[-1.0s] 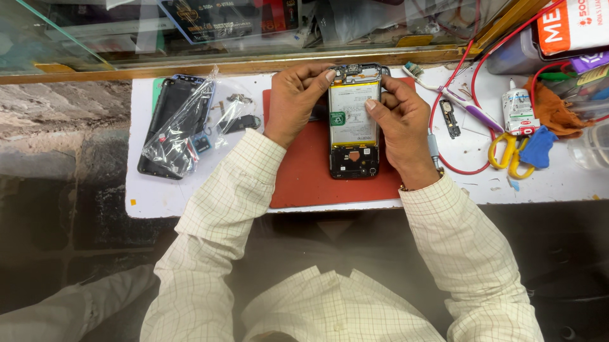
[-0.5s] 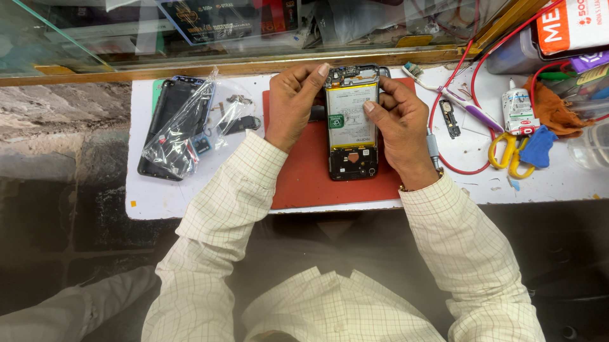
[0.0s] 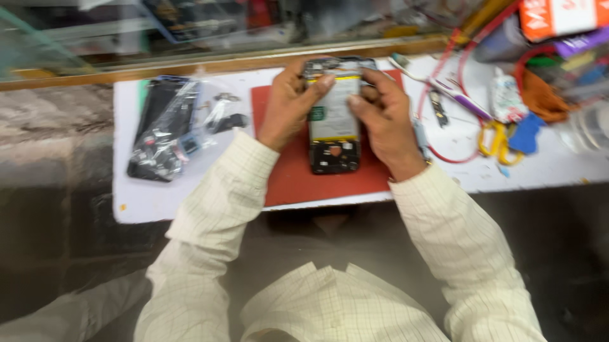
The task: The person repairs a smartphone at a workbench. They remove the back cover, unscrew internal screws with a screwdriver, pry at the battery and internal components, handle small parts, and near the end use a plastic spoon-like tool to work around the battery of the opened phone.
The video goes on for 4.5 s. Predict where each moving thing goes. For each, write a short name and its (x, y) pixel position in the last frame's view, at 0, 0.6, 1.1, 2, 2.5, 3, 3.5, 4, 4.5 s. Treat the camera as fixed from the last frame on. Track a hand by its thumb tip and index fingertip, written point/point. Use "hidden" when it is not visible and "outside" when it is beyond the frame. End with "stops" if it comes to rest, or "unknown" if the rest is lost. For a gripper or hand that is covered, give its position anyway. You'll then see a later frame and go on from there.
purple and white toothbrush: (0, 0) (451, 96) (380, 79) (410, 57) (411, 62) (363, 83) (379, 82) (368, 80) (400, 67)
left hand: (326, 70)/(330, 56) (334, 79)/(331, 63) (339, 74)/(341, 59) (342, 71)/(341, 52) (341, 72)/(341, 57) (343, 74)/(342, 54) (348, 85)/(341, 54) stops
right hand: (352, 99)/(353, 71) (453, 100)/(457, 87) (414, 84)/(409, 68) (438, 66)/(431, 46) (436, 75)/(429, 55) (406, 84)/(395, 62) (413, 92)/(399, 73) (413, 90)/(389, 68) (437, 83)/(420, 67)

